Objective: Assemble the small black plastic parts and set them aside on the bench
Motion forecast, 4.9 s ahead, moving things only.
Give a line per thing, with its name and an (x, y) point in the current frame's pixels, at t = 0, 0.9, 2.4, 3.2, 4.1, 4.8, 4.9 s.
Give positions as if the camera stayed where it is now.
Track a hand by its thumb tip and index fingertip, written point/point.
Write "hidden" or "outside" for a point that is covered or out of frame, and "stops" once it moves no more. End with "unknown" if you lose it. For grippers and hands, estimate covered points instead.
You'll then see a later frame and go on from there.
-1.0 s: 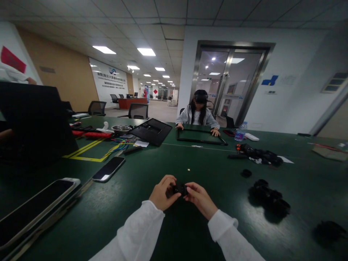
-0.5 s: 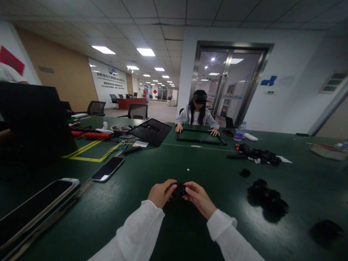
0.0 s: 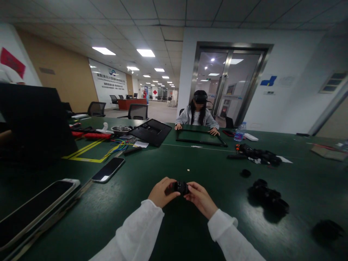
left hand: (177, 193)/(177, 183) (176, 189)/(179, 182) (176, 189)/(177, 178) (175, 186)/(174, 191) (177, 196)/(179, 183) stops

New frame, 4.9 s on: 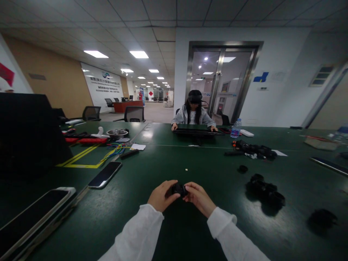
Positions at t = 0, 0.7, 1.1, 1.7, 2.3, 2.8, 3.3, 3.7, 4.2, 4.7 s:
black plastic ring cap: (175, 189) (172, 189) (158, 178) (156, 177) (156, 177) (168, 185) (210, 172) (235, 178) (237, 179) (237, 179)
black plastic threaded fitting: (182, 190) (181, 190) (205, 174) (243, 174) (246, 177) (251, 180) stops
left hand: (176, 194)/(178, 182) (175, 189)/(172, 191) (156, 171)/(162, 182) (153, 171)/(161, 182) (152, 171)/(161, 181) (165, 177)/(171, 188) (167, 178)/(171, 187) stops
right hand: (187, 186)/(186, 188) (186, 188)/(186, 187) (212, 173)/(210, 173) (241, 172)/(244, 171) (249, 175)/(248, 173) (174, 201)/(173, 179) (208, 177)/(209, 167) (235, 181)/(237, 174) (250, 177)/(248, 178) (241, 175)/(239, 175)

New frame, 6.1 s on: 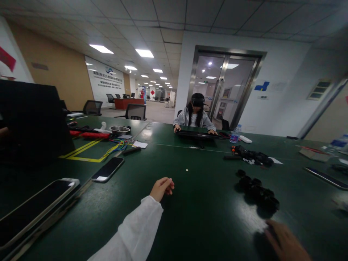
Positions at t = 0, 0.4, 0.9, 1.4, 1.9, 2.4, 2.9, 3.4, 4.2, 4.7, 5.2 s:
left hand: (171, 178)/(173, 185) (170, 179)/(170, 178) (178, 189)/(179, 179) (178, 185)/(180, 177) (178, 185)/(178, 177) (178, 183)/(178, 177) (179, 186)/(179, 177) (178, 180)/(176, 188) (177, 184)/(177, 177) (178, 182)/(177, 181) (175, 178)/(175, 184)

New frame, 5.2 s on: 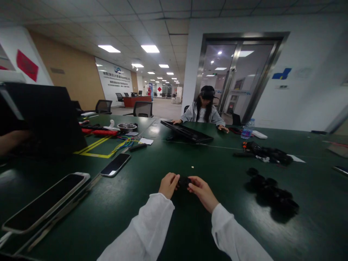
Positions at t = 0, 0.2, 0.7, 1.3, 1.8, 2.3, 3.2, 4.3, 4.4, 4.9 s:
left hand: (179, 175)/(179, 181) (179, 177)/(181, 175) (182, 180)/(181, 181) (181, 184)/(183, 176) (182, 181)/(184, 175) (183, 183)/(183, 177) (184, 188)/(184, 175) (184, 183)/(181, 190) (186, 186)/(181, 191) (185, 183)/(179, 189)
right hand: (190, 185)/(188, 179) (190, 182)/(190, 178) (191, 183)/(190, 178) (192, 181)/(191, 177) (192, 183)/(190, 179) (193, 180)/(191, 177) (193, 180)/(191, 178) (193, 180)/(190, 179) (194, 180)/(191, 179) (192, 182)/(189, 180)

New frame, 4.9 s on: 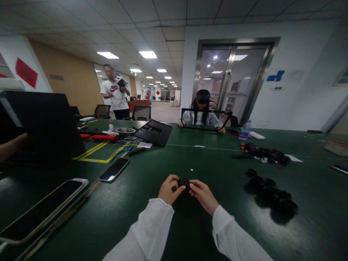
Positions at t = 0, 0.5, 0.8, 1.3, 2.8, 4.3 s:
left hand: (184, 187)/(178, 192) (184, 187)/(181, 181) (182, 189)/(184, 179) (182, 183)/(180, 194) (184, 188)/(182, 184) (182, 187)/(185, 185)

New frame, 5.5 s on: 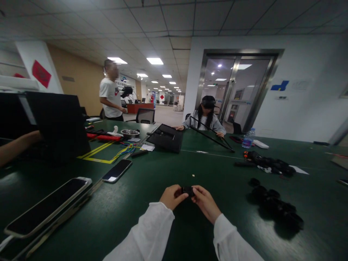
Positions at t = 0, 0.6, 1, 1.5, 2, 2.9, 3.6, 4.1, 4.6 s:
left hand: (186, 194)/(183, 194) (186, 196)/(182, 188) (187, 195)/(183, 191) (184, 188)/(181, 199) (184, 192)/(182, 191) (184, 192)/(182, 186) (186, 196)/(185, 187) (184, 189)/(181, 195) (183, 197)/(188, 186)

